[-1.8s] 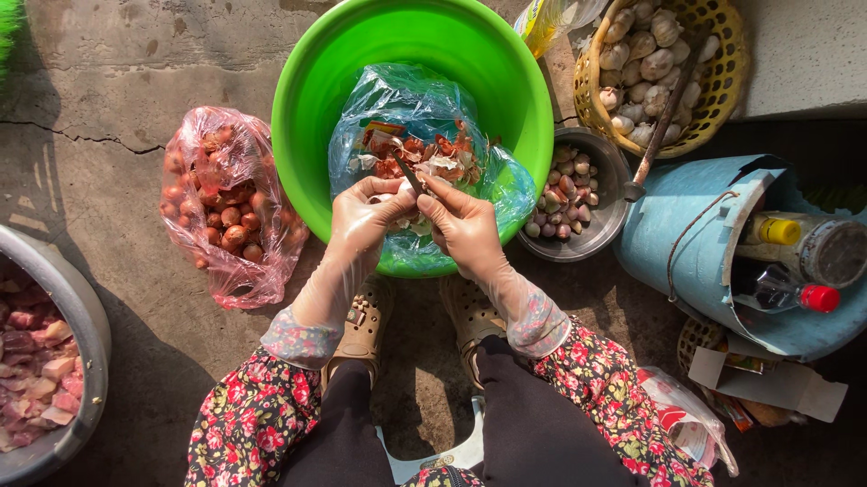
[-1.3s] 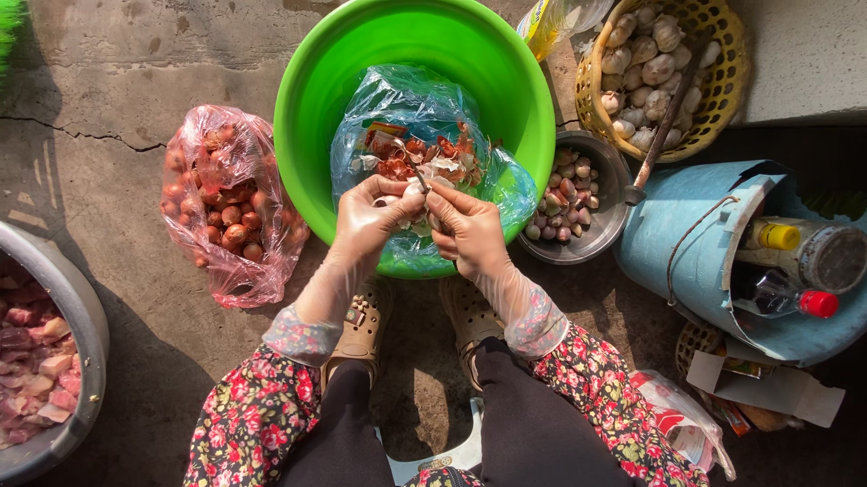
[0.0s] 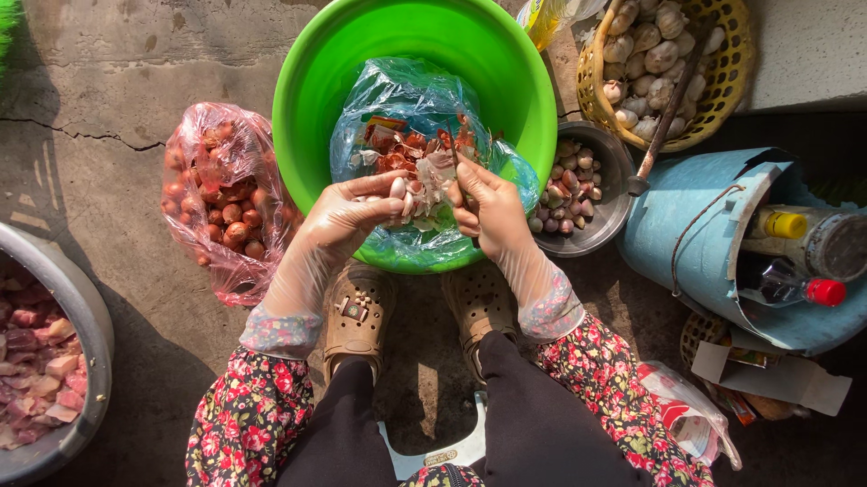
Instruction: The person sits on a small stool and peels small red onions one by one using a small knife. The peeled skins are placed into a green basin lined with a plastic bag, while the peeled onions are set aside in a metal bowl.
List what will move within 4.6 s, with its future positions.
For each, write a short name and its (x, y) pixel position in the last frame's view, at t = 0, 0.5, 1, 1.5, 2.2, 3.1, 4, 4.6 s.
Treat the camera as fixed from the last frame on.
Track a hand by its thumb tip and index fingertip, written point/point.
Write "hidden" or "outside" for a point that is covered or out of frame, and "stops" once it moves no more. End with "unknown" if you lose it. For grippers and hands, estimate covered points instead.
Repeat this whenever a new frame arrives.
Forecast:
small knife: (462, 187) (468, 184) (477, 185) (602, 197) (461, 174) (434, 189) (434, 188) (451, 187)
garlic clove: (398, 188) (408, 198) (453, 206) hidden hidden hidden hidden hidden
garlic clove: hidden hidden hidden hidden (398, 162) (420, 189) (419, 178) (424, 172)
left hand: (400, 205)/(406, 177) (407, 214)/(412, 184) (441, 201)/(439, 162) (387, 158)/(405, 132) (395, 171)/(401, 152) (419, 187)/(415, 181) (421, 189)/(425, 168) (402, 179)/(410, 165)
right hand: (461, 169)/(448, 171) (439, 182)/(441, 182) (456, 184)/(440, 170) (583, 193)/(575, 182) (457, 189)/(453, 149) (432, 207)/(434, 173) (451, 203)/(433, 185) (464, 194)/(447, 174)

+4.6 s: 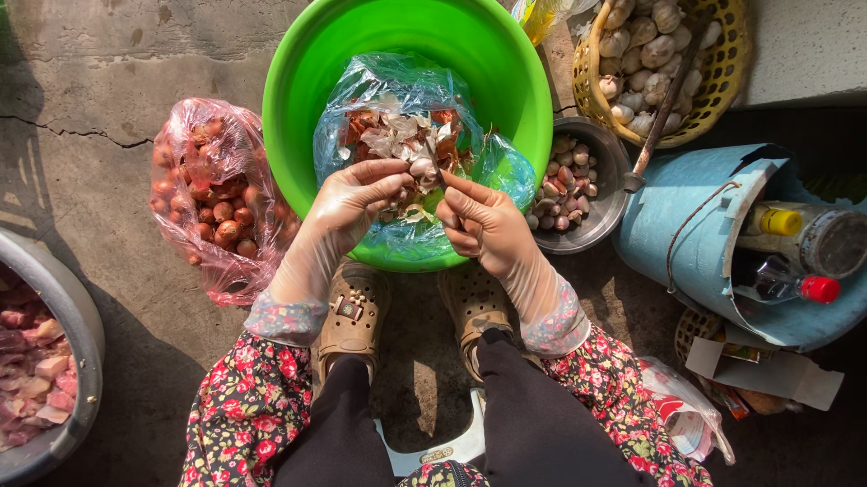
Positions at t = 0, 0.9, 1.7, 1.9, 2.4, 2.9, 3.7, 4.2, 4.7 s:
small knife: (444, 185) (434, 180) (611, 178) (583, 182) (587, 183) (488, 146) (430, 186) (421, 198) (413, 162)
small red onion: hidden hidden hidden hidden hidden hidden (369, 188) (413, 196) (408, 163)
left hand: (395, 178)/(403, 163) (402, 195)/(402, 178) (439, 190)/(444, 170) (403, 176)/(407, 162) (251, 156)/(256, 147) (229, 205)/(226, 200) (361, 188)/(369, 170) (404, 196)/(405, 179) (411, 170)/(405, 156)
right hand: (457, 192)/(440, 173) (447, 192)/(431, 171) (579, 180)/(565, 174) (561, 188)/(556, 183) (577, 190)/(572, 177) (457, 152)/(444, 140) (436, 210)/(426, 168) (429, 230)/(417, 177) (427, 187)/(416, 154)

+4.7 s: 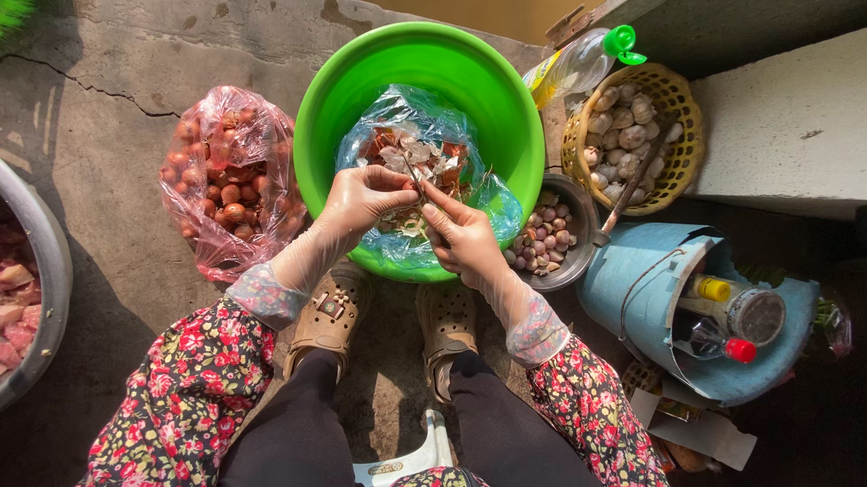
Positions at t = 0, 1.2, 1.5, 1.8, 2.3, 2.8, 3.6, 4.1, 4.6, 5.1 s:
small knife: (419, 188) (427, 194) (430, 198) (431, 195) (457, 198) (408, 204) (564, 199) (569, 196) (418, 214) (412, 212)
small red onion: (412, 188) (411, 187) (412, 192) (412, 190) (402, 194) (402, 210) hidden hidden hidden hidden
left hand: (414, 195)/(410, 182) (396, 189)/(403, 177) (397, 190)/(408, 178) (403, 194)/(409, 176) (396, 194)/(404, 184) (409, 212)/(398, 205) (304, 137)/(317, 158) (240, 188)/(227, 185) (410, 213)/(407, 192) (405, 215)/(402, 201)
right hand: (427, 211)/(421, 182) (437, 205)/(426, 180) (442, 208)/(424, 184) (442, 210)/(429, 184) (457, 198)/(454, 171) (415, 221)/(410, 199) (535, 191)/(536, 194) (548, 200)/(556, 185) (419, 230)/(416, 195) (416, 232)/(415, 200)

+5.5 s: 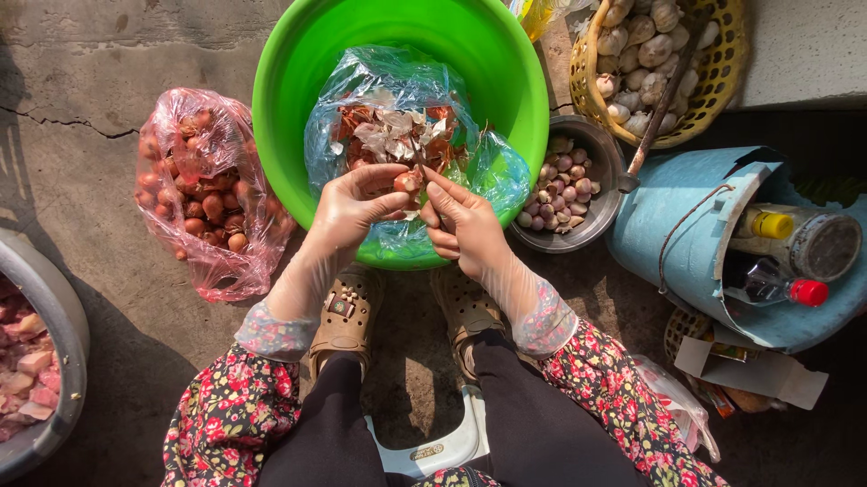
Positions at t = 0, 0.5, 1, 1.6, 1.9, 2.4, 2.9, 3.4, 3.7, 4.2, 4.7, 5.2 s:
small knife: (427, 189) (414, 192) (413, 192) (428, 183) (414, 189) (429, 177) (418, 193) (456, 180) (574, 158) (556, 144) (416, 178) (419, 188)
small red onion: (406, 183) (390, 180) (389, 184) (385, 181) (381, 178) (382, 181) (400, 202) (421, 193) hidden hidden hidden hidden
left hand: (404, 199)/(402, 174) (387, 191)/(390, 164) (391, 194)/(392, 172) (383, 193)/(386, 162) (384, 187)/(380, 162) (376, 183)/(388, 164) (401, 204)/(398, 191) (406, 180)/(414, 165) (210, 142)/(235, 167) (222, 196)/(201, 187) (378, 173)/(385, 163) (400, 189)/(399, 177)
right hand: (436, 188)/(421, 168) (425, 200)/(414, 169) (427, 201)/(407, 176) (433, 189)/(423, 162) (420, 200)/(411, 172) (435, 188)/(425, 160) (422, 191)/(415, 170) (436, 181)/(427, 178) (552, 149)/(556, 141) (534, 151)/(536, 130) (421, 205)/(416, 164) (424, 198)/(414, 172)

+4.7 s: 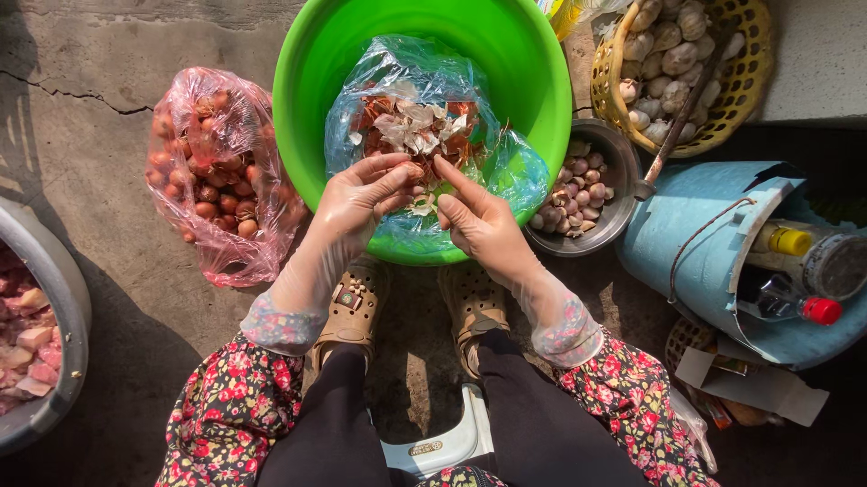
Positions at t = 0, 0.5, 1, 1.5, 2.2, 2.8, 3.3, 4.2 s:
small knife: (438, 176) (439, 185) (455, 174) (415, 187) (421, 191) (423, 196) (427, 195) (464, 171)
left hand: (398, 168)/(405, 158) (418, 185)/(417, 173) (397, 176)/(407, 158) (400, 183)/(409, 167) (400, 180)/(406, 164) (400, 185)/(407, 176) (401, 190)/(409, 174) (395, 176)/(396, 161)
right hand: (442, 203)/(438, 161) (444, 196)/(434, 169) (460, 180)/(452, 152) (426, 207)/(415, 174) (438, 202)/(425, 168) (437, 206)/(420, 172) (444, 205)/(427, 172) (468, 177)/(460, 153)

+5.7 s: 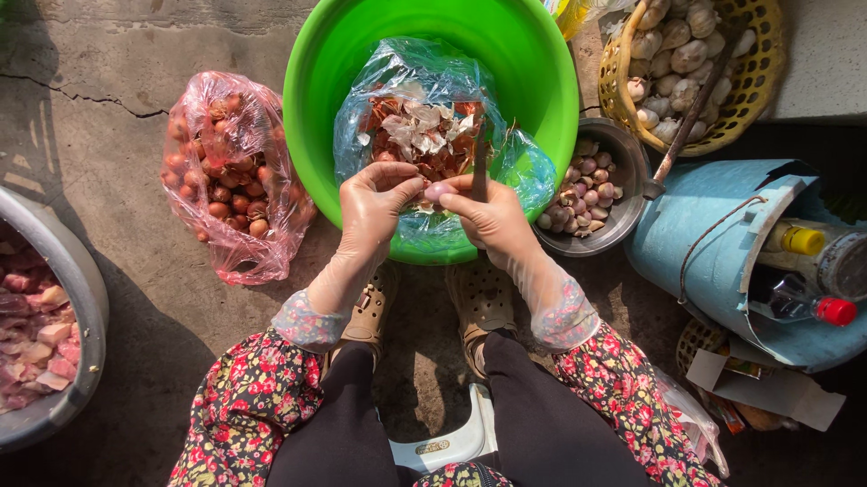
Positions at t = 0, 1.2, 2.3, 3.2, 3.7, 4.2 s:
small knife: (480, 183) (469, 255) (533, 225) (503, 383) (473, 178) (445, 206)
small red onion: hidden hidden (484, 209) (475, 335) (417, 196) (432, 200)
left hand: (419, 183)/(417, 170) (298, 161)/(281, 154) (483, 217)/(470, 182) (488, 345)/(472, 301) (413, 191)/(409, 170) (434, 197)/(422, 180)
right hand: (446, 195)/(441, 190) (462, 230)/(451, 228) (539, 226)/(520, 177) (513, 417)/(484, 333) (477, 195)/(469, 164) (455, 224)/(443, 186)

